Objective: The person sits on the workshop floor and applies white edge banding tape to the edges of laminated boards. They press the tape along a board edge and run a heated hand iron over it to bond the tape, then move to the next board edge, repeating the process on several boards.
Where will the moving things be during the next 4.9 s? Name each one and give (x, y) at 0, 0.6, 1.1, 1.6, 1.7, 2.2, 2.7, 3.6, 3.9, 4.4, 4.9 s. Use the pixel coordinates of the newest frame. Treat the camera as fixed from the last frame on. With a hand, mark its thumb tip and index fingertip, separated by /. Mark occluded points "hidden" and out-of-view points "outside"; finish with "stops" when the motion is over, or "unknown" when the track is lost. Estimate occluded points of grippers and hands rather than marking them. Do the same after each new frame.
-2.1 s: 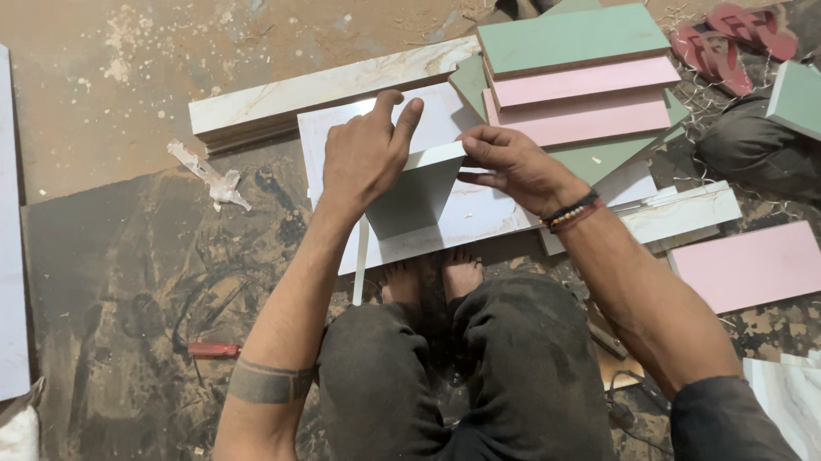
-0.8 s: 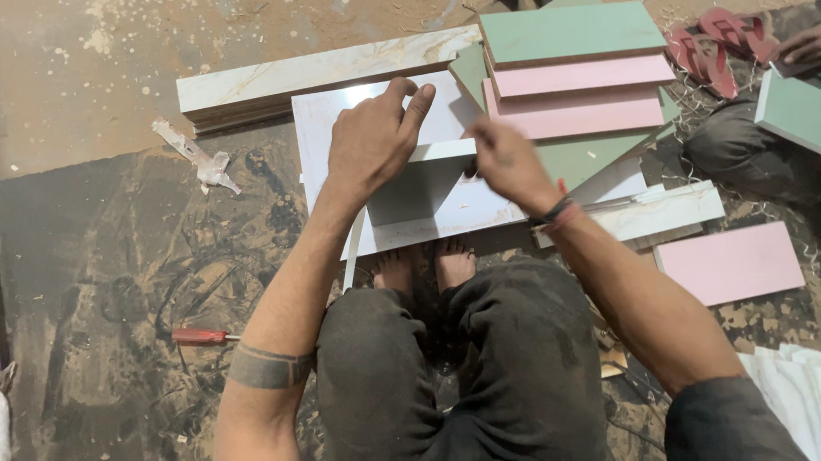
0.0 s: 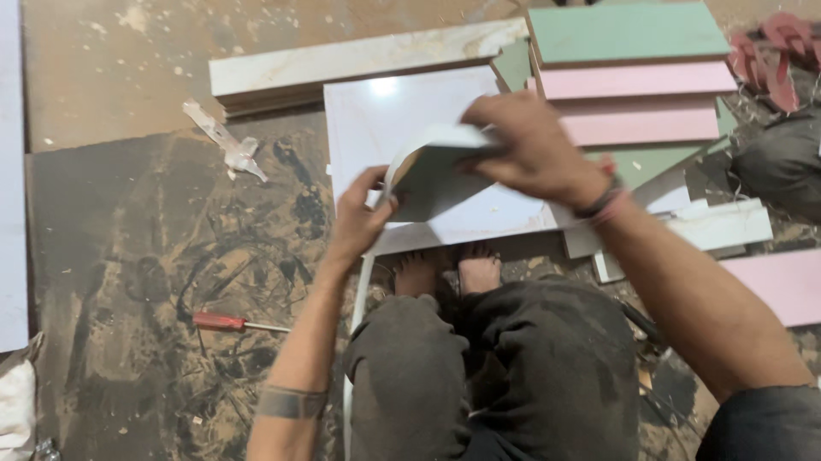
green laminated board: (439, 182) (450, 206) (447, 204) (479, 193) (477, 194) (492, 191) (490, 194) (459, 203) (452, 204) (469, 202) (451, 202)
metal hand iron with black handle: (644, 330) (644, 330) (644, 330) (644, 330) (644, 330) (614, 316) (616, 187) (536, 181) (516, 182) (561, 175) (517, 174)
white edge banding tape: (408, 147) (415, 202) (425, 200) (476, 188) (481, 186) (496, 183) (492, 185) (443, 197) (435, 198) (436, 199) (426, 198)
left hand: (401, 197)/(395, 167) (356, 216)/(356, 203) (380, 214)/(376, 192) (454, 203)/(456, 194) (461, 199)/(463, 192) (471, 195)/(474, 189) (470, 198)/(473, 191) (412, 209)/(409, 206) (401, 211)/(403, 210) (389, 213)/(380, 213) (389, 212)/(383, 210)
right hand: (461, 169)/(462, 135) (520, 196)/(524, 177) (513, 192)/(514, 177) (547, 189)/(561, 169) (597, 208)/(607, 199) (608, 292)/(614, 281) (631, 143)/(624, 152) (525, 140)/(538, 144) (498, 139)/(512, 144) (552, 133)/(562, 130) (511, 135)/(524, 135)

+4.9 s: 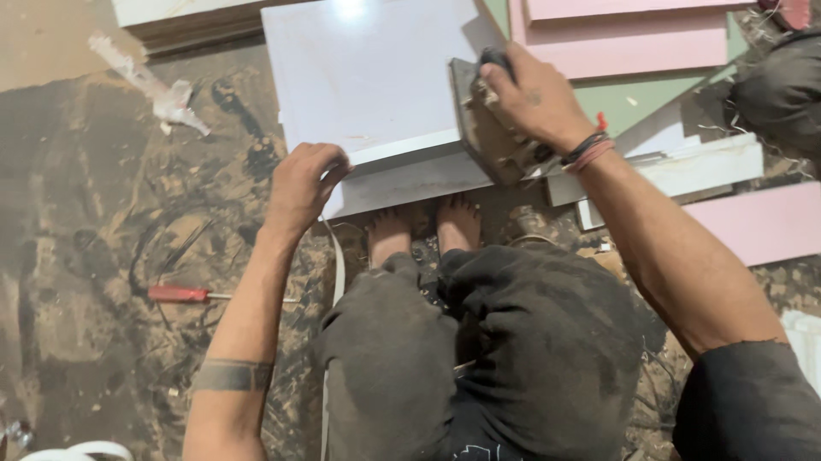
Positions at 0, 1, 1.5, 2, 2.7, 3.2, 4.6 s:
green laminated board: (421, 154) (424, 154) (432, 150) (481, 136) (476, 142) (475, 144) (424, 152)
metal hand iron with black handle: (495, 123) (491, 123) (553, 114) (346, 159) (308, 168) (308, 166) (514, 132)
white edge banding tape: (391, 150) (391, 149) (383, 151) (336, 162) (310, 293) (321, 314) (380, 152)
left hand: (349, 169)/(341, 166) (341, 167)/(335, 150) (345, 166)/(339, 150) (341, 165)/(337, 147) (339, 154)/(335, 157) (334, 152)/(328, 147) (335, 150)/(334, 146)
right hand: (489, 68)/(504, 68) (478, 83)/(490, 66) (565, 57)/(571, 58) (353, 104)/(376, 99) (345, 108)/(371, 101) (346, 103)/(369, 97) (506, 85)/(528, 76)

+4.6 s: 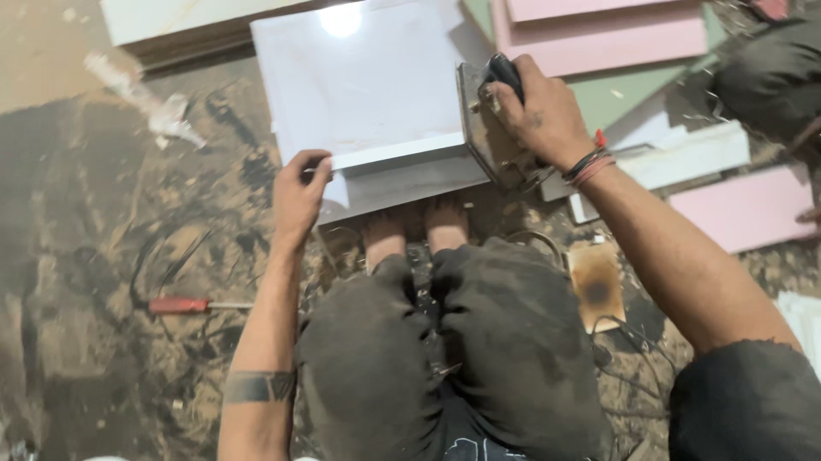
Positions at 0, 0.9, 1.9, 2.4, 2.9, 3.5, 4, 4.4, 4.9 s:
green laminated board: (417, 154) (431, 153) (453, 149) (444, 146) (464, 146) (439, 153) (442, 157) (460, 150) (424, 126)
metal hand iron with black handle: (500, 128) (609, 272) (603, 253) stops
white edge banding tape: (375, 155) (382, 152) (453, 145) (336, 160) (377, 153) (415, 153) (413, 153) (382, 153) (384, 91)
left hand: (331, 155)/(330, 151) (329, 169)/(323, 157) (340, 162)/(337, 163) (429, 166)/(425, 106) (386, 171)/(368, 140) (389, 171)/(370, 148) (388, 170)/(369, 150) (378, 168)/(369, 138) (366, 124)/(353, 91)
right hand: (493, 85)/(514, 76) (605, 248)/(607, 240) (334, 150)/(352, 138) (443, 110)/(460, 127) (362, 119)/(387, 138) (462, 107)/(480, 113) (489, 168)/(486, 110) (390, 174)/(356, 115) (455, 128)/(454, 89)

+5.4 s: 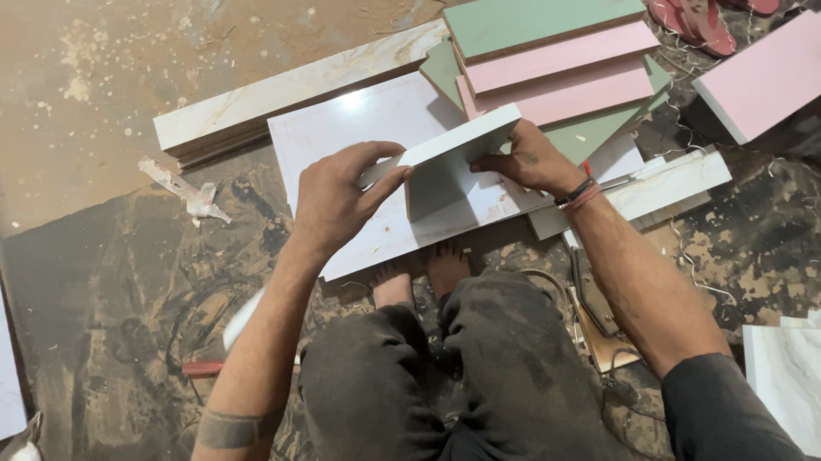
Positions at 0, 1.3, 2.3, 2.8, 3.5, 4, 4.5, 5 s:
green laminated board: (446, 166) (456, 164) (424, 189) (420, 194) (429, 189) (446, 172) (426, 200) (448, 172)
metal hand iron with black handle: (593, 288) (603, 239) (459, 123) (440, 132) (436, 136) (502, 109) (417, 134) (489, 108)
white edge banding tape: (430, 149) (440, 132) (405, 146) (303, 238) (309, 237) (319, 234) stops
left hand: (408, 172)/(398, 155) (416, 156)/(401, 143) (409, 151)/(400, 139) (408, 143)/(410, 162) (417, 161)/(411, 135) (421, 162)/(413, 144) (412, 164)/(411, 153) (423, 162)/(415, 145)
right hand: (474, 170)/(470, 147) (626, 194)/(613, 197) (421, 27)/(443, 28) (412, 33)/(432, 21) (411, 35)/(433, 24) (475, 5)/outside (386, 36)/(414, 28) (470, 6)/outside

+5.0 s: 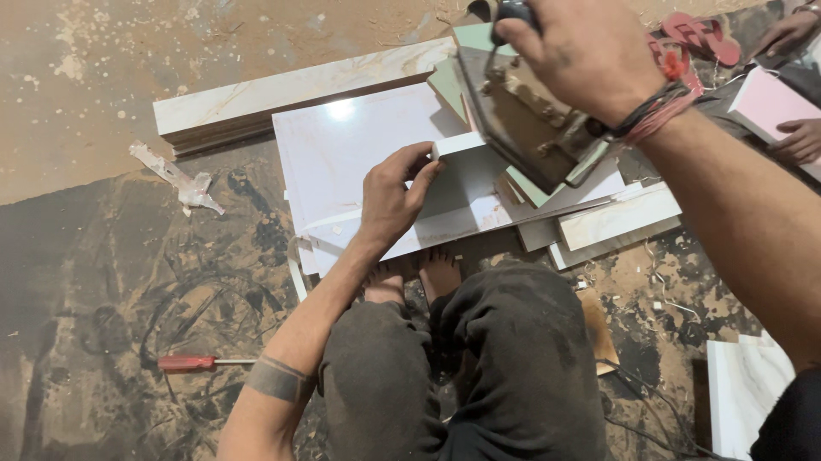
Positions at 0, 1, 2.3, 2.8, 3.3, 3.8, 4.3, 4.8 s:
green laminated board: (462, 177) (467, 178) (467, 177) (472, 182) (479, 195) (494, 177) (422, 183) (413, 200)
metal hand iron with black handle: (529, 113) (590, 130) (580, 304) stops
white edge banding tape: (331, 222) (448, 149) (339, 214) (336, 214) (344, 215) (343, 215) (390, 170) (373, 205)
left hand: (439, 165)/(433, 149) (424, 166)/(419, 148) (434, 167)/(433, 148) (449, 169)/(447, 157) (453, 178)/(451, 169) (459, 171)/(455, 149) (347, 190)/(346, 181) (334, 220)/(330, 210)
right hand: (503, 27)/(527, 17) (584, 61)/(593, 49) (473, 103)/(472, 102) (457, 124)/(448, 105) (391, 125)/(404, 107) (507, 104)/(513, 109) (493, 151)/(493, 127) (480, 183)/(477, 167)

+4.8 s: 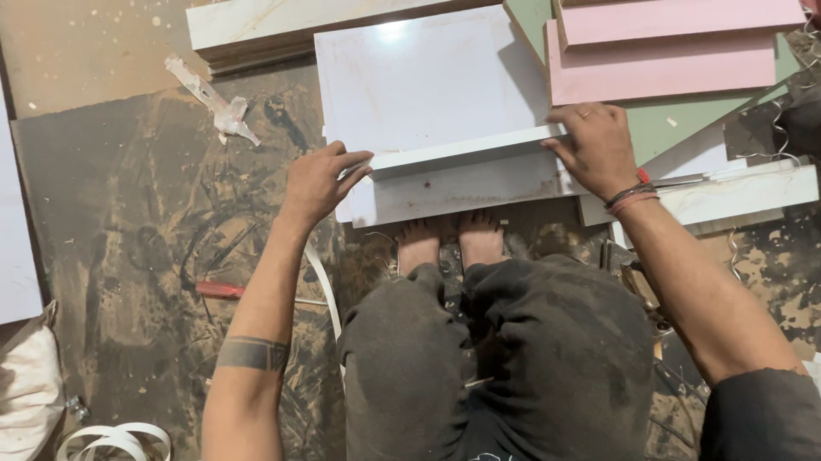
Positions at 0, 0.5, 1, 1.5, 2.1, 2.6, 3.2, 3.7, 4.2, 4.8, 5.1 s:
green laminated board: (464, 154) (480, 151) (497, 146) (501, 147) (496, 151) (488, 154) (492, 152) (442, 163) (477, 156) (457, 160) (403, 167)
metal hand iron with black handle: (631, 284) (631, 284) (631, 284) (633, 295) (617, 130) (547, 127) (557, 125) (484, 139) (551, 130) (506, 139) (429, 154)
white edge banding tape: (417, 155) (353, 166) (379, 162) (376, 162) (377, 164) (369, 164) (370, 166) (411, 157) (439, 155) (426, 154) (387, 162)
left hand: (371, 168)/(368, 156) (461, 156)/(460, 133) (485, 152)/(482, 135) (486, 151)/(477, 138) (487, 149)/(479, 138) (480, 150)/(469, 139) (480, 150)/(470, 140) (380, 168)/(378, 163) (398, 168)/(395, 161) (403, 165)/(399, 155) (380, 166)/(372, 153)
right hand: (548, 141)/(548, 120) (529, 143)/(535, 127) (642, 179)/(656, 173) (630, 258)/(629, 266) (632, 76)/(638, 101) (549, 88)/(570, 99) (557, 78)/(576, 84) (472, 91)/(495, 95) (542, 97)/(553, 84) (500, 101)/(520, 95) (422, 116)/(447, 117)

